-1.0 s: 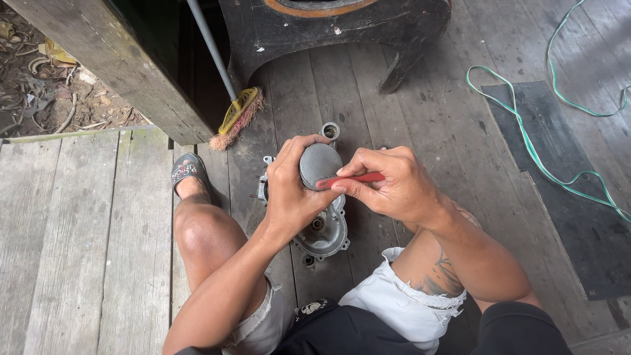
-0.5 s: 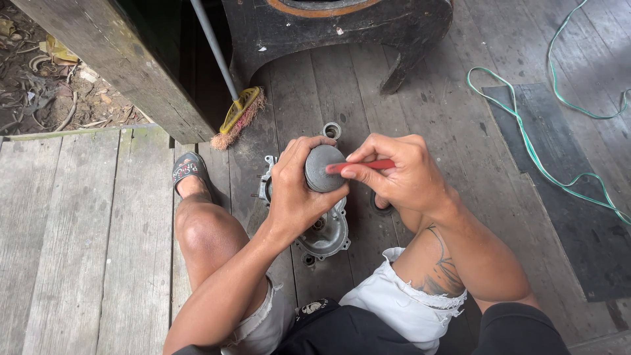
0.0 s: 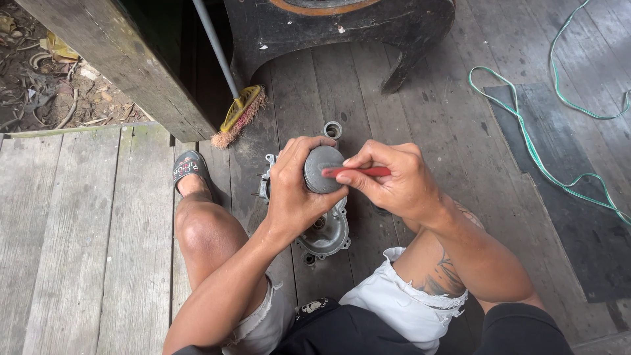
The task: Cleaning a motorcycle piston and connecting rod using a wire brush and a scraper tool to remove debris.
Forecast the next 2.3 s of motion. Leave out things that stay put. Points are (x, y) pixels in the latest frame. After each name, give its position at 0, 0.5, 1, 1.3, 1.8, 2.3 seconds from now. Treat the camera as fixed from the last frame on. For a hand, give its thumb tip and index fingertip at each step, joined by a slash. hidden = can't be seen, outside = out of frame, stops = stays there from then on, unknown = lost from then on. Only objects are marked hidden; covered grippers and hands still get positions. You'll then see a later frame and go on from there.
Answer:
red-handled scraper tool: (355, 172) (363, 155) (350, 180) (352, 181) (355, 168) (356, 172)
right hand: (339, 173)/(348, 169) (350, 157)/(356, 156) (335, 181)/(344, 178) (339, 184)/(346, 180) (341, 170)/(352, 167) (344, 174)/(350, 173)

